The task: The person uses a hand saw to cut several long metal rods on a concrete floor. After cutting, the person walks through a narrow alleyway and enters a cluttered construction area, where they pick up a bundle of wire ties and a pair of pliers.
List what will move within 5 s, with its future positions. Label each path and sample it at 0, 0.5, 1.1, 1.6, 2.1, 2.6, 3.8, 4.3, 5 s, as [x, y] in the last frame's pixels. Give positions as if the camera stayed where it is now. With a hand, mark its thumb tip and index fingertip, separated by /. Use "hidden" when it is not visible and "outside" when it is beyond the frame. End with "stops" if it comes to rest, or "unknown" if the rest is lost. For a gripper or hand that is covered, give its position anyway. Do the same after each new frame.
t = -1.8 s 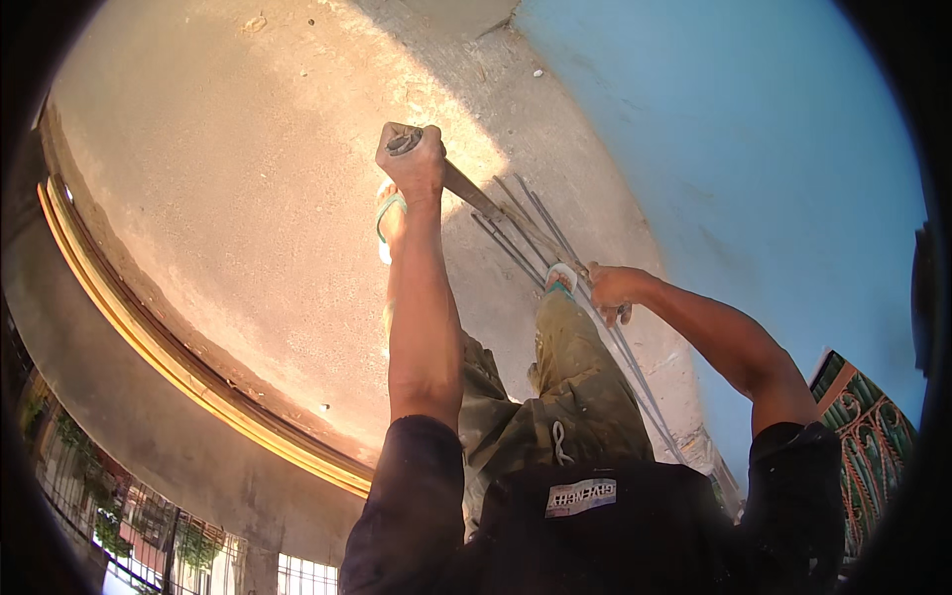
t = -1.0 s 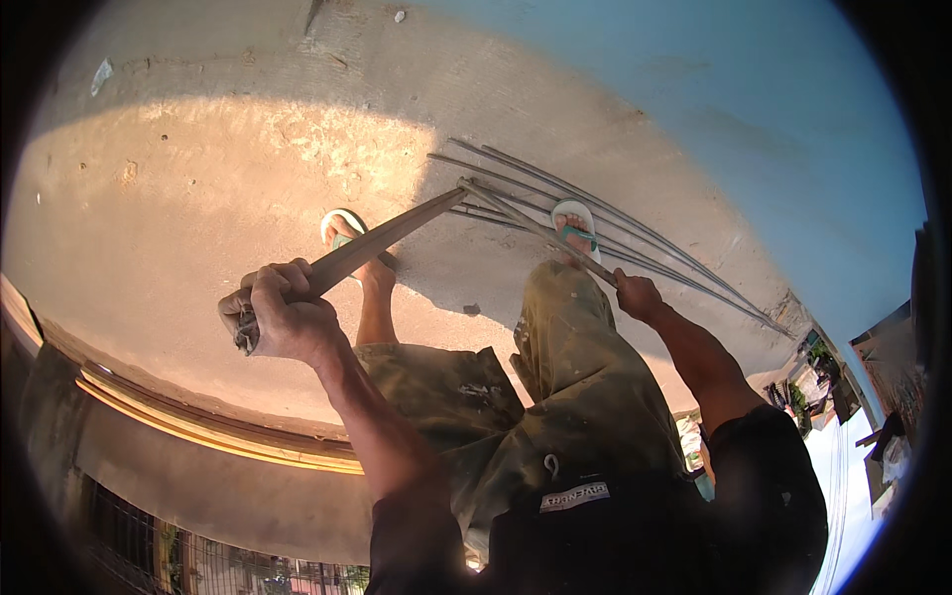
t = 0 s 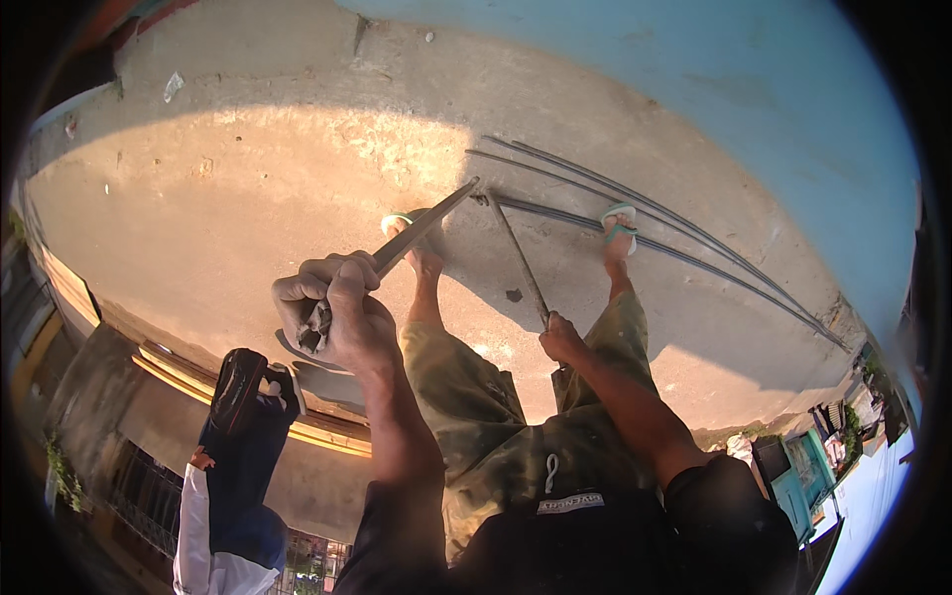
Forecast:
flat metal bending bar: [409, 235] [405, 210] [414, 213] [382, 195] [324, 222] [300, 220] [290, 226] [288, 235] [266, 207]
round metal pipe: [521, 260] [501, 158] [476, 131] [481, 129] [420, 136] [255, 162] [383, 142] [378, 154] [401, 160]
long steel rod: [662, 220] [662, 220] [662, 220] [662, 220] [662, 220] [662, 220] hidden hidden [376, 242]
left hand: [345, 263]/[322, 290] [317, 273]/[315, 287] [318, 284]/[310, 288] [259, 224]/[264, 236] [281, 232]/[278, 245] [297, 218]/[290, 234] [299, 231]/[283, 243] [291, 230]/[278, 246] [265, 193]/[267, 211]
right hand: [549, 332]/[554, 323] [564, 226]/[568, 215] [547, 188]/[548, 177] [548, 186]/[550, 171] [490, 203]/[477, 172] [214, 136]/[243, 136] [294, 126]/[302, 119] [295, 137]/[307, 134] [262, 152]/[279, 159]

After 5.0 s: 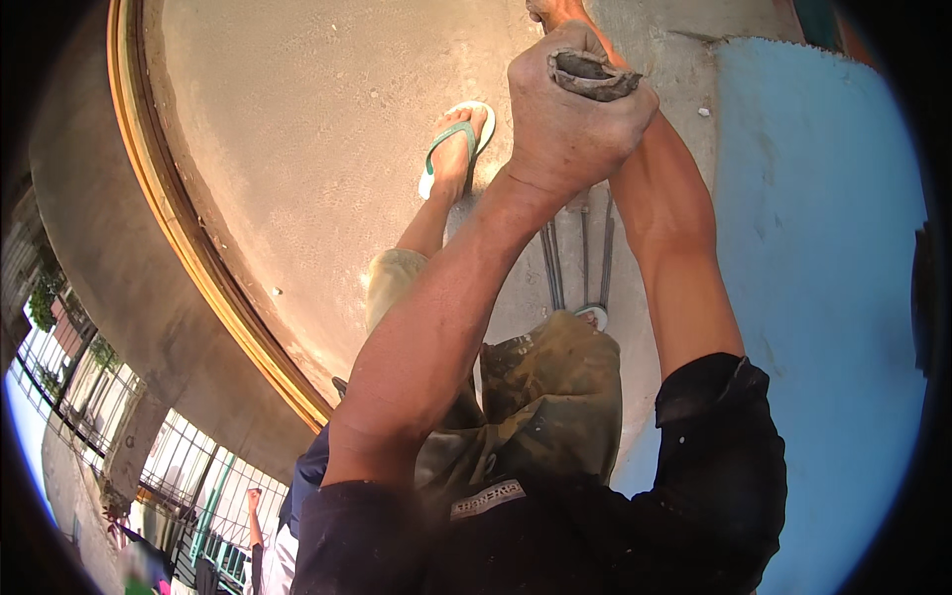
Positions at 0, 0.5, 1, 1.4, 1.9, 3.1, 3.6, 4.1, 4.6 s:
flat metal bending bar: [592, 77] [610, 174] [577, 144] [632, 210] [661, 247] [672, 307] [633, 270] [604, 254] [605, 257]
round metal pipe: [631, 199] [697, 353] [623, 305] [612, 288] [597, 286] [519, 283] [607, 236] [612, 170] [609, 169]
long steel rod: [585, 275] [613, 322] [622, 348] [629, 366] [635, 386] [694, 429] hidden hidden hidden
long steel rod: [592, 341] [592, 341] [592, 341] [592, 341] [592, 341] [592, 341] [592, 341] [592, 341] [624, 352]
left hand: [618, 72]/[594, 89] [628, 7]/[619, 22] [579, 43]/[564, 51] [638, 139]/[624, 147] [658, 175]/[645, 181] [659, 297]/[640, 303] [621, 233]/[604, 241] [605, 268]/[589, 277] [606, 289]/[587, 298]
right hand: outside [720, 357]/[687, 348] [635, 371]/[630, 334] [625, 356]/[632, 349] [600, 371]/[605, 357] [488, 356]/[495, 349] [559, 310]/[570, 309] [577, 252]/[591, 247] [578, 248]/[588, 246]

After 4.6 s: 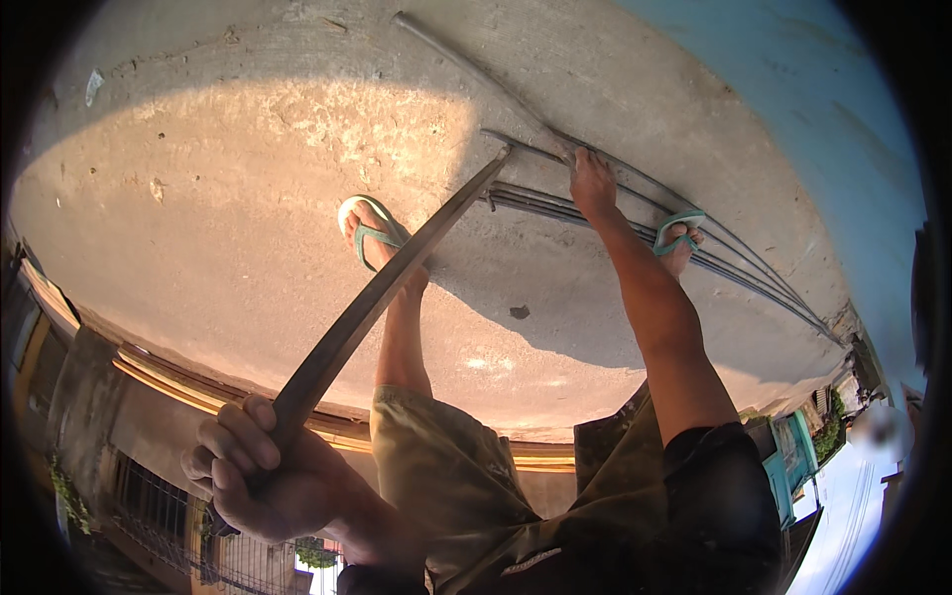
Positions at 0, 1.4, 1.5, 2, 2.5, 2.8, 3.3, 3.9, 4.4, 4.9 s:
flat metal bending bar: [379, 290] [342, 269] [296, 242] [230, 300] [216, 319] [222, 346] [205, 313] [212, 321] [196, 361] [272, 346]
round metal pipe: [494, 80] [498, 84] [494, 83] [483, 96] [82, 198] [225, 167] [352, 113] [377, 108] [355, 128] [386, 165]
long steel rod: [711, 238] [605, 216] [605, 216] [605, 216] [605, 216] [605, 216] hidden hidden hidden [597, 234]
left hand: [218, 467]/[232, 477] [158, 384]/[176, 401] [125, 296]/[143, 322] [166, 295]/[173, 312] [204, 297]/[205, 320] [214, 306]/[207, 325] [209, 333]/[191, 349] [198, 341]/[189, 365] [183, 304]/[178, 343] [147, 274]/[163, 304]
right hand: [576, 169]/[579, 155] [573, 179]/[583, 161] [573, 175]/[581, 160] [617, 261]/[600, 196] unknown

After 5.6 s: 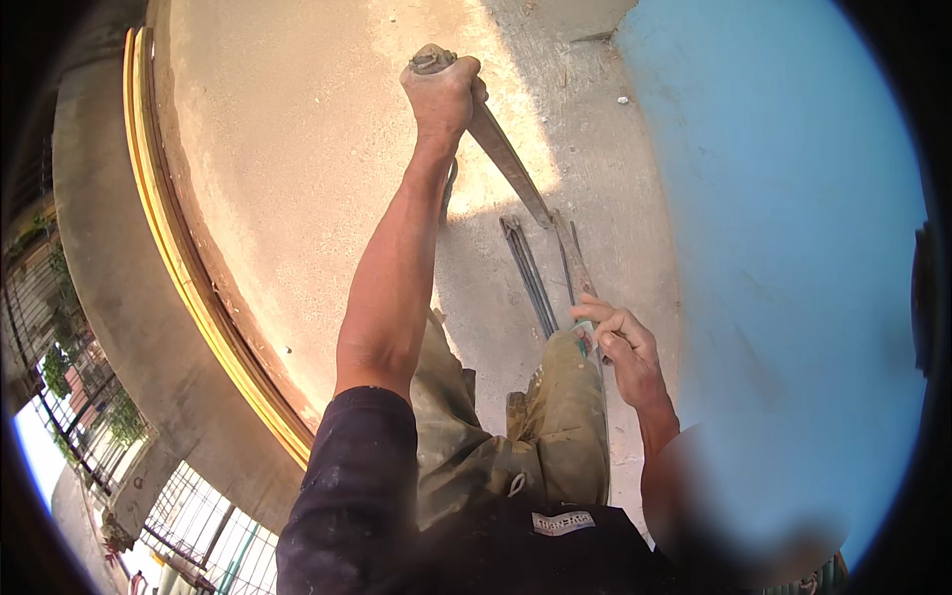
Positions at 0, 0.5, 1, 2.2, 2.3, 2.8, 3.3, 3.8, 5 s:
flat metal bending bar: [494, 144] [517, 152] [532, 162] [561, 208] [551, 210] [532, 228] [561, 260] [537, 234] [482, 166]
round metal pipe: [574, 265] [582, 281] [570, 307] [529, 319] [554, 294] [580, 199] [572, 210] [569, 209] [588, 72]
left hand: [472, 64]/[463, 78] [510, 101]/[491, 108] [483, 109]/[455, 110] [497, 165]/[479, 163] [480, 170]/[465, 170] [471, 244]/[440, 234] [512, 279]/[480, 266] [473, 170]/[469, 187] [466, 144]/[449, 148]
right hand: [610, 341]/[598, 331] [614, 364]/[620, 361] [591, 405]/[596, 394] [499, 403]/[510, 403] [527, 382]/[537, 385] [576, 287]/[591, 284] [562, 291]/[578, 293] [561, 291]/[577, 292] [610, 51]/[615, 78]

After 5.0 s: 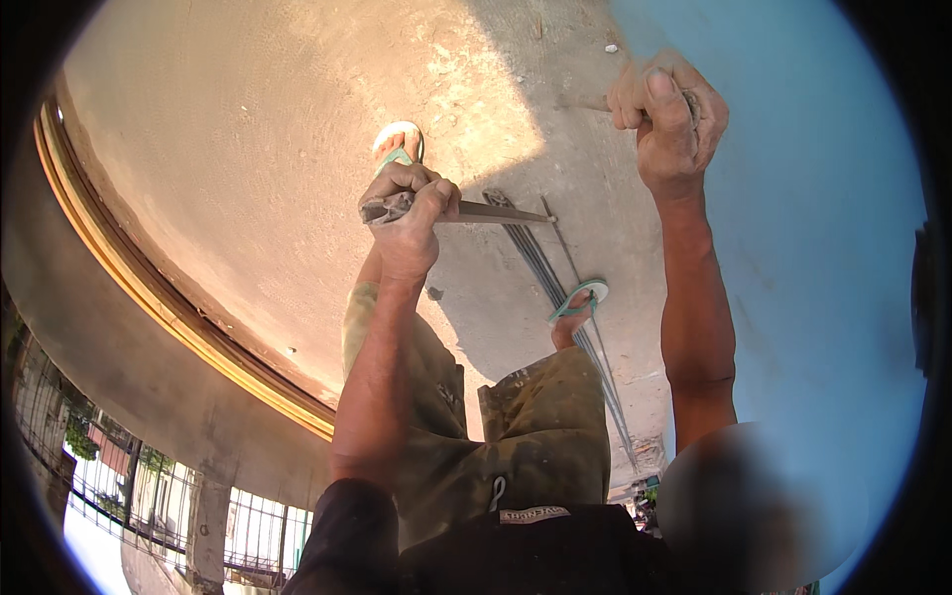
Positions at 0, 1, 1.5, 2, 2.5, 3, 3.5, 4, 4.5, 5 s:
flat metal bending bar: [469, 213] [488, 245] [468, 187] [514, 170] [477, 167] [536, 174] [514, 248] [468, 256] [547, 291] [611, 313]
round metal pipe: [607, 103] [534, 118] [523, 110] [559, 167] [583, 313] [594, 306] [596, 312] [566, 315] [574, 318] [598, 231]
long steel rod: [591, 312] [591, 312] [534, 276] [587, 374] [572, 410] [599, 400] [619, 393] [633, 387] [592, 351] [592, 351]
left hand: [442, 184]/[424, 197] [462, 193]/[434, 202] [464, 174]/[438, 198] [513, 186]/[505, 215] [470, 197]/[467, 217] [520, 220]/[494, 238] [555, 289]/[529, 315] [494, 306]/[470, 330] [594, 409]/[592, 410] [657, 455]/[667, 443]
right hand: [644, 81]/[640, 108] [452, 2]/[455, 25] [440, 8]/[442, 13] [582, 169]/[574, 197] [616, 410]/[610, 412] [614, 391]/[619, 387] [628, 396]/[635, 388] [581, 403]/[590, 398] [581, 405]/[584, 403] [624, 358]/[632, 348]

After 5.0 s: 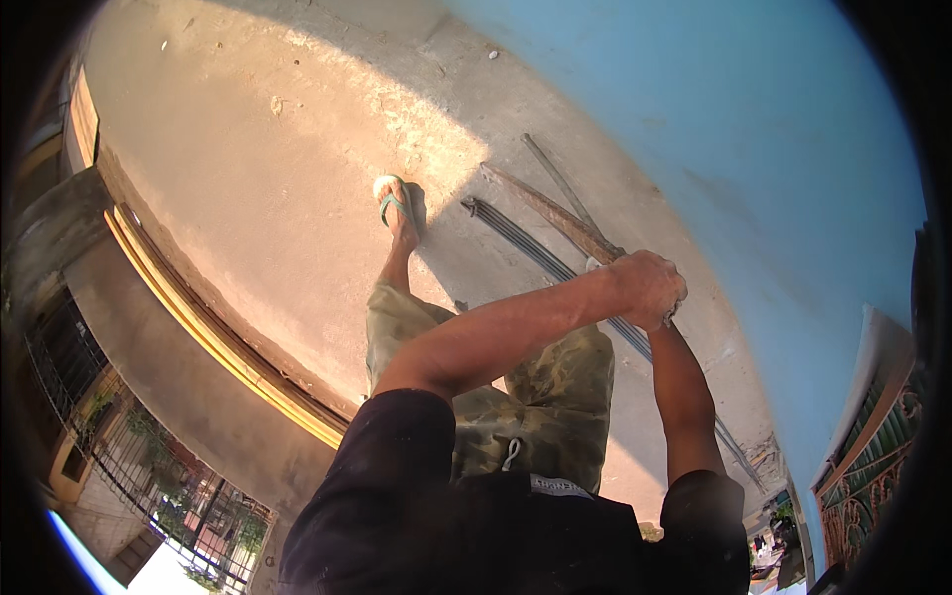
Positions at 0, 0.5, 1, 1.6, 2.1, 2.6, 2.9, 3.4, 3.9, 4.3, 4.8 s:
flat metal bending bar: [568, 226] [584, 187] [592, 186] [592, 186] [592, 186] [592, 186] [592, 186] hidden hidden hidden hidden
left hand: [647, 317]/[659, 305] [665, 279]/[668, 266] [475, 250]/[479, 225] [276, 74]/[288, 62] [257, 148]/[267, 140] [338, 107]/[340, 109] [553, 201]/[550, 194] [737, 434]/[737, 426] [716, 503]/[716, 495] [733, 456]/[731, 448] [752, 450]/[749, 446]
right hand: [620, 276]/[625, 264] [669, 315]/[676, 301] [594, 446]/[599, 440] [473, 453]/[480, 448] [464, 456]/[470, 451] [527, 440]/[534, 434] [583, 463]/[585, 455] [589, 496]/[586, 492] [610, 503]/[609, 502] [673, 574]/[670, 570] outside

